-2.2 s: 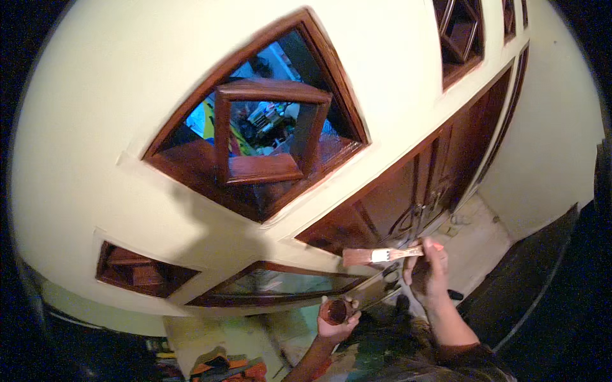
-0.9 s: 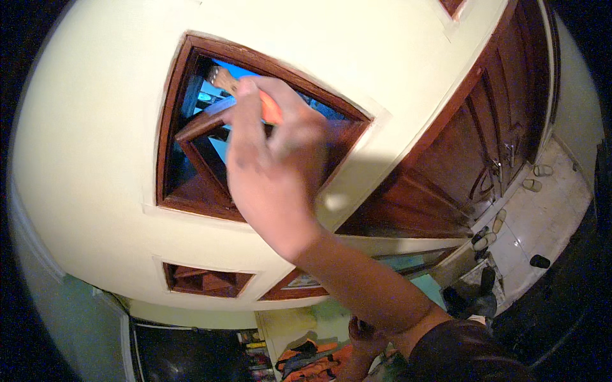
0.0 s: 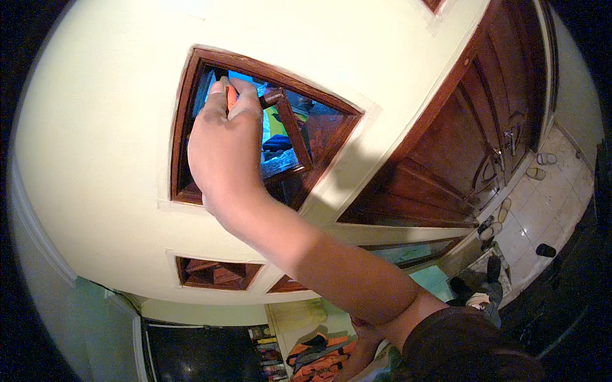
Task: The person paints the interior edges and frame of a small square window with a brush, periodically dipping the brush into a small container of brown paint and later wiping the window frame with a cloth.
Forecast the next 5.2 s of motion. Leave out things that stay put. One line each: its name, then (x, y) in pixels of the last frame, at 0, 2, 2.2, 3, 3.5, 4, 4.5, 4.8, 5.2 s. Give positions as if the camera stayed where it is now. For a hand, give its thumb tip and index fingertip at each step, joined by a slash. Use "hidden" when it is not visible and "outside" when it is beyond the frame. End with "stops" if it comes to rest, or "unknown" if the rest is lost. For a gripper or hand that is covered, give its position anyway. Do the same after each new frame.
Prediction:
paintbrush with orange-tipped handle: (228, 88) (235, 128) (233, 85) (237, 90) (226, 114) (234, 117) (244, 120) (289, 98) (359, 222)
small container of brown paint: (361, 322) (368, 320) (369, 312) (368, 309) (369, 312) (367, 312) (366, 311) (366, 311) (373, 308)
left hand: (362, 306)/(372, 290) (357, 306)/(370, 302) (353, 311)/(369, 306) (350, 308)/(368, 299) (350, 310)/(367, 302) (348, 309)/(365, 300) (348, 307)/(365, 298) (350, 307)/(363, 308) (358, 301)/(373, 296)
right hand: (228, 76)/(224, 81) (246, 133)/(233, 134) (236, 88)/(225, 100) (234, 87)/(224, 110) (237, 108)/(227, 134) (209, 103)/(206, 106) (265, 120)/(256, 140) (317, 100)/(297, 105) (401, 218)/(382, 211)

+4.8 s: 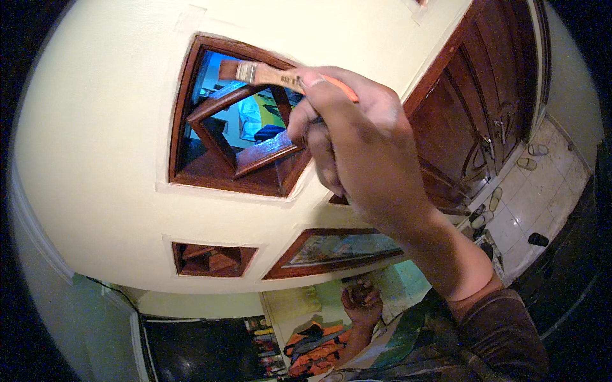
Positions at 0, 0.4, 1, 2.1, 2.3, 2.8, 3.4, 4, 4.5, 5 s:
paintbrush with orange-tipped handle: (285, 79) (349, 193) (377, 306) (365, 300) (377, 306) (369, 293) (392, 286) (346, 313) (348, 319) (333, 265)
small container of brown paint: (360, 294) (366, 290) (398, 263) (378, 278) (382, 277) (382, 277) (381, 268) stops
left hand: (343, 291)/(356, 291) (351, 284)/(366, 278) (377, 245)/(400, 245) (361, 255)/(384, 265) (365, 254)/(388, 265) (365, 255)/(390, 264) (363, 247)/(386, 258) (365, 246)/(388, 255) (366, 247)/(385, 253) (366, 249)/(386, 260)
right hand: (311, 80)/(292, 87) (388, 186)/(370, 182) (378, 301)/(388, 301) (364, 294)/(370, 296) (376, 301)/(383, 308) (366, 282)/(372, 287) (393, 272)/(398, 282) (338, 330)/(358, 314) (337, 345)/(361, 329) (321, 364)/(357, 304)

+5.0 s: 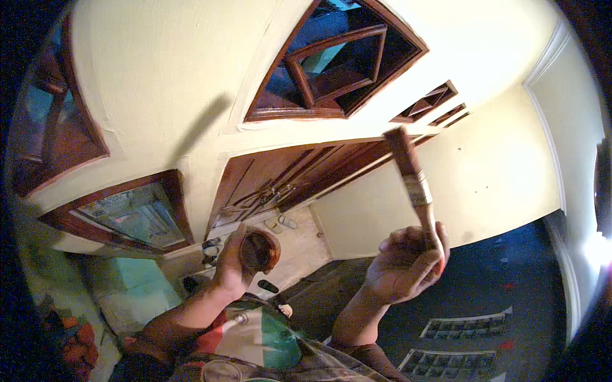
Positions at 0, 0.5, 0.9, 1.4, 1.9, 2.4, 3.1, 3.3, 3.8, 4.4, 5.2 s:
paintbrush with orange-tipped handle: (424, 208) (369, 71) (343, 50) (353, 70) (330, 27) (321, 59) (341, 83) (336, 63) (334, 38) (328, 35) (311, 51)
small container of brown paint: (258, 251) (248, 272) (234, 267) (223, 261) (225, 261) stops
left hand: (242, 226)/(268, 244) (228, 253)/(248, 256) (215, 246)/(237, 253) (206, 239)/(229, 251) (210, 237)/(230, 247) (207, 239)/(226, 246) (209, 237)/(230, 247) (208, 240)/(231, 250) (208, 238)/(229, 248) (204, 238)/(231, 245) (203, 241)/(231, 244)
right hand: (439, 258)/(437, 223) (370, 98)/(385, 75) (343, 53)/(339, 33) (344, 97)/(354, 63) (331, 38)/(339, 28) (332, 81)/(339, 55) (372, 106)/(378, 85) (355, 78)/(358, 60) (342, 43)/(346, 31) (343, 35)/(352, 25) (319, 62)/(329, 53)

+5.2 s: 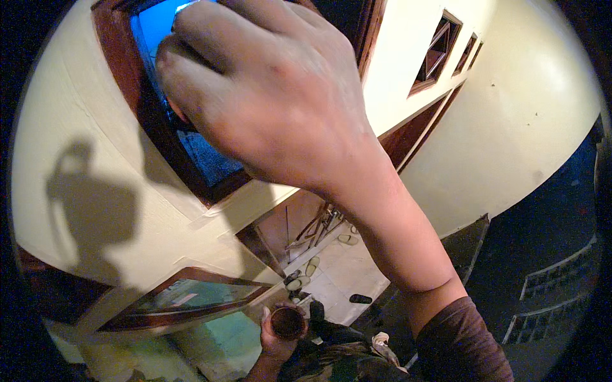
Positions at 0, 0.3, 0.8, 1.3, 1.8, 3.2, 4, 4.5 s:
paintbrush with orange-tipped handle: (176, 107) (179, 34) (176, 34) (199, 10) (186, 32) (358, 85) outside outside
small container of brown paint: (287, 323) (284, 320) (281, 316) (280, 315) hidden (246, 361) (258, 322) (261, 315)
left hand: (257, 307)/(285, 303) (254, 306)/(283, 305) (251, 303)/(279, 299) (250, 303)/(281, 298) (251, 314)/(271, 303) (216, 359)/(242, 348) (232, 310)/(258, 309) (237, 302)/(266, 306)
right hand: (201, 109)/(208, 84) (197, 131)/(211, 108) (187, 129)/(196, 95) (180, 105)/(201, 82) (180, 26)/(195, 36) (406, 116)/(376, 93) outside outside

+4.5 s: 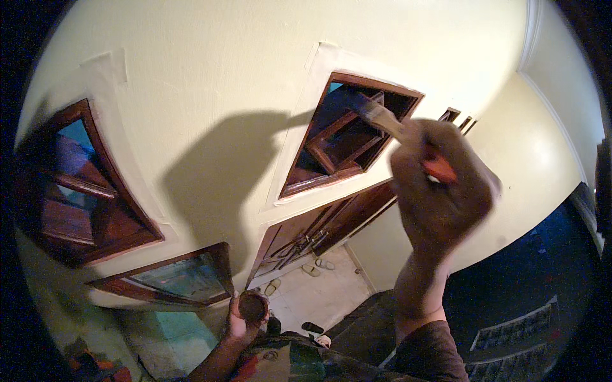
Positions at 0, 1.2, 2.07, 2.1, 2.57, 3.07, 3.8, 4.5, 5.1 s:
paintbrush with orange-tipped handle: (397, 129) (364, 121) (359, 115) (361, 116) (361, 108) (360, 107) (451, 156) (425, 158) (373, 190)
small container of brown paint: (252, 307) (257, 311) (265, 315) (265, 316) (265, 315) (270, 316) (271, 308) (253, 319) (249, 322)
left hand: (232, 292)/(259, 299) (239, 294)/(261, 301) (247, 299)/(268, 305) (248, 299)/(269, 305) (248, 298)/(270, 304) (251, 298)/(276, 306) (253, 292)/(278, 299) (230, 305)/(261, 309) (226, 308)/(259, 309)
right hand: (404, 127)/(406, 126) (374, 123)/(377, 127) (359, 117)/(374, 124) (356, 121)/(373, 127) (354, 117)/(366, 119) (354, 118)/(365, 121) (460, 159)/(458, 160) (433, 168)/(427, 164) (372, 203)/(381, 196)

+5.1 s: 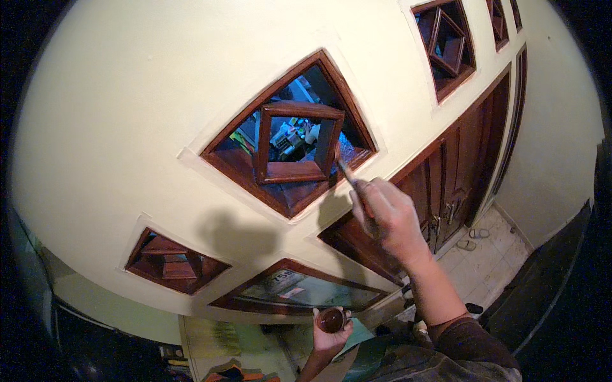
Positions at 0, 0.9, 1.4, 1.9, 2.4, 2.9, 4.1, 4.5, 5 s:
paintbrush with orange-tipped handle: (352, 181) (359, 196) (323, 198) (325, 170) (357, 110) (319, 88) (317, 81) (346, 84) (362, 81)
small container of brown paint: (331, 320) (332, 323) (333, 323) (331, 323) (330, 322) (333, 317) (342, 317) stops
left hand: (314, 309)/(338, 308) (313, 314)/(338, 312) (316, 313)/(340, 312) (314, 313)/(339, 311) (314, 312)/(339, 309) (322, 310)/(342, 308) (325, 310)/(349, 309) stops
right hand: (363, 194)/(361, 184) (372, 202)/(372, 196) (331, 203)/(333, 197) (343, 177)/(345, 167) (370, 116)/(374, 111) (327, 96)/(324, 85) (326, 86)/(328, 81) (352, 86)/(355, 82) (370, 84)/(377, 74)

